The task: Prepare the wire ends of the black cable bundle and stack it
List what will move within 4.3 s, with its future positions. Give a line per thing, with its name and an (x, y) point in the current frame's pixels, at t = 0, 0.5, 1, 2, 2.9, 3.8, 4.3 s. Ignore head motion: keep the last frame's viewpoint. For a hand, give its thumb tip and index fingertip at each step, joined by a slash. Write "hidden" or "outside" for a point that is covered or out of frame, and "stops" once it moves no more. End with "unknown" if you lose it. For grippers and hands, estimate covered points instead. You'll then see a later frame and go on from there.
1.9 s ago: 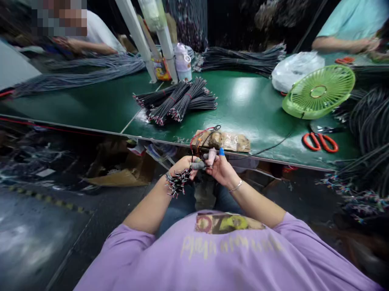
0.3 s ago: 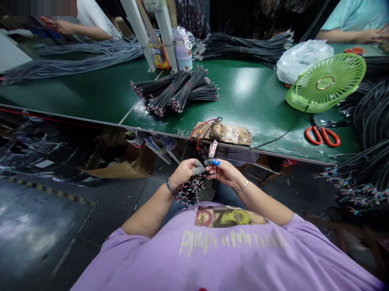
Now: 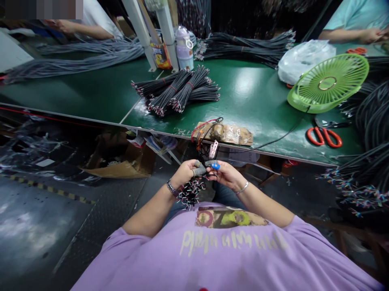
black cable bundle: (192, 189) (187, 187) (184, 179) (180, 176) (179, 186) (178, 178) (184, 175)
left hand: (208, 173)/(202, 170) (208, 172)/(205, 170) (206, 159)/(202, 160) (204, 160)/(202, 162) (204, 167)/(201, 168) (203, 160)/(201, 162) (206, 160)/(204, 162)
right hand: (212, 166)/(209, 165) (211, 161)/(212, 163) (217, 140)/(209, 148) (217, 140)/(209, 148) (216, 149)/(210, 158) (217, 140)/(210, 149) (218, 140)/(209, 148)

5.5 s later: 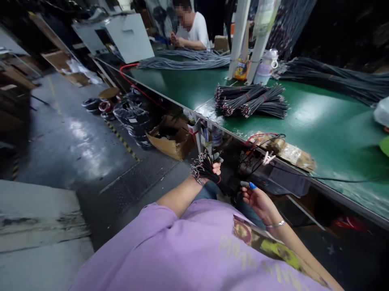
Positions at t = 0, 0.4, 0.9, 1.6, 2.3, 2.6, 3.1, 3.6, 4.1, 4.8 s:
black cable bundle: (208, 169) (202, 173) (217, 193) (220, 193) (205, 168) (206, 171) (209, 179) (235, 183) (235, 184) (250, 182)
left hand: (214, 158)/(217, 162) (214, 161)/(218, 165) (236, 181)/(231, 179) (239, 182)/(233, 180) (212, 157)/(216, 164) (202, 154)/(208, 163) (200, 154)/(207, 162) (215, 189)/(222, 176) (220, 188)/(228, 176) (233, 184)/(238, 172)
right hand: (248, 184)/(246, 186) (245, 190)/(245, 191) (246, 175)/(238, 176) (241, 176)/(239, 176) (238, 178)/(237, 177) (228, 193)/(228, 195) (241, 175)/(233, 182) (247, 179)/(242, 172) (257, 177)/(252, 173) (291, 175)/(283, 180)

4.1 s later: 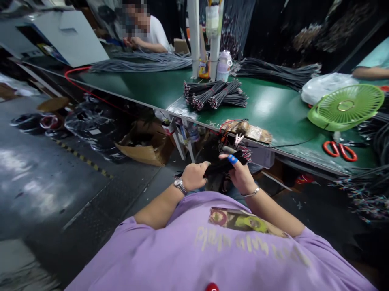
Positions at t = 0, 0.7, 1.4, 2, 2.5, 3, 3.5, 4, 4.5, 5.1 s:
black cable bundle: (216, 168) (227, 161) (231, 163) (245, 167) (233, 168) (230, 161) (217, 145) (222, 151) stops
left hand: (204, 177)/(209, 164) (214, 169)/(216, 158) (221, 168)/(224, 155) (237, 170)/(242, 156) (235, 173)/(235, 161) (232, 172)/(235, 169) (229, 151)/(223, 152) (230, 159)/(227, 159) (236, 157)/(232, 156) (232, 157)/(231, 154)
right hand: (230, 155)/(227, 154) (253, 145)/(249, 151) (252, 148)/(248, 153) (269, 161)/(260, 158) (240, 167)/(233, 157) (228, 165)/(222, 149) (231, 161)/(228, 154) (230, 154)/(231, 154) (235, 154)/(234, 153) (240, 150)/(235, 154)

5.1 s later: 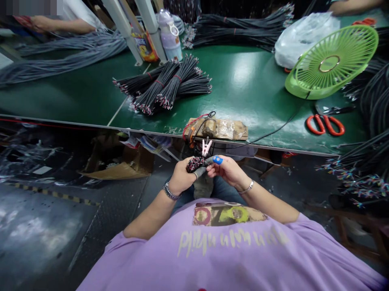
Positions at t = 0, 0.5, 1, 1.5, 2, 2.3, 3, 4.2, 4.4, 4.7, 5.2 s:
black cable bundle: (194, 165) (194, 165) (192, 166) (189, 166) (189, 169) (181, 161) (188, 159) (193, 163) (192, 162) stops
left hand: (207, 169)/(205, 163) (207, 169)/(205, 165) (208, 175)/(206, 175) (205, 173)/(203, 172) (203, 178)/(202, 174) (198, 163)/(196, 159) (203, 162)/(200, 158) (204, 174)/(202, 170) (205, 172)/(202, 168) stops
right hand: (214, 159)/(210, 163) (210, 165)/(210, 164) (209, 170)/(210, 170) (208, 169)/(208, 169) (208, 170)/(209, 170) (213, 138)/(205, 149) (214, 136)/(203, 146) (201, 168)/(202, 163) (203, 165)/(204, 163) (205, 166)/(204, 163) (210, 162)/(207, 163)

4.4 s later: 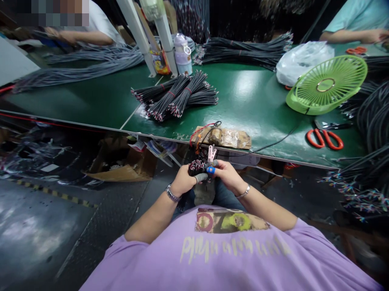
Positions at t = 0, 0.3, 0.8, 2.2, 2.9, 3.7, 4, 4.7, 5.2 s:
left hand: (209, 177)/(206, 173) (209, 176)/(206, 173) (208, 175)/(204, 174) (205, 174)/(202, 173) (206, 174)/(203, 170) (210, 171)/(207, 165) (210, 173)/(206, 168) (208, 177)/(205, 174) (208, 180)/(207, 176)
right hand: (207, 171)/(209, 169) (209, 172)/(209, 169) (214, 168)/(211, 169) (211, 172)/(209, 169) (216, 153)/(212, 159) (217, 142)/(209, 150) (219, 148)/(209, 154) (211, 167)/(210, 168) (206, 172)/(207, 170)

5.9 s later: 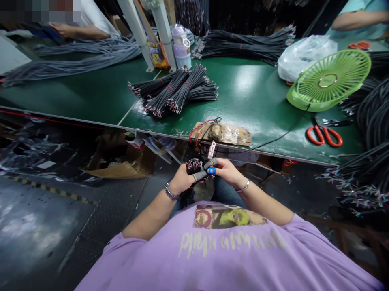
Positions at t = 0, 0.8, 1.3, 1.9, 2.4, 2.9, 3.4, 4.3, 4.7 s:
black cable bundle: (194, 166) (192, 168) (188, 166) (191, 164) (189, 164) (197, 164) (192, 164) (193, 164) (186, 160)
left hand: (209, 174)/(206, 175) (206, 176)/(204, 173) (201, 166)/(200, 162) (203, 165)/(202, 161) (203, 167)/(201, 166) (208, 175)/(206, 168) (207, 171)/(203, 171) (204, 170)/(202, 165) (203, 167)/(199, 164)
right hand: (208, 171)/(206, 168) (210, 169)/(210, 168) (215, 146)/(210, 155) (216, 140)/(207, 149) (216, 152)/(210, 162) (201, 170)/(203, 164) (206, 168)/(205, 164) (208, 170)/(207, 166) (215, 150)/(210, 157)

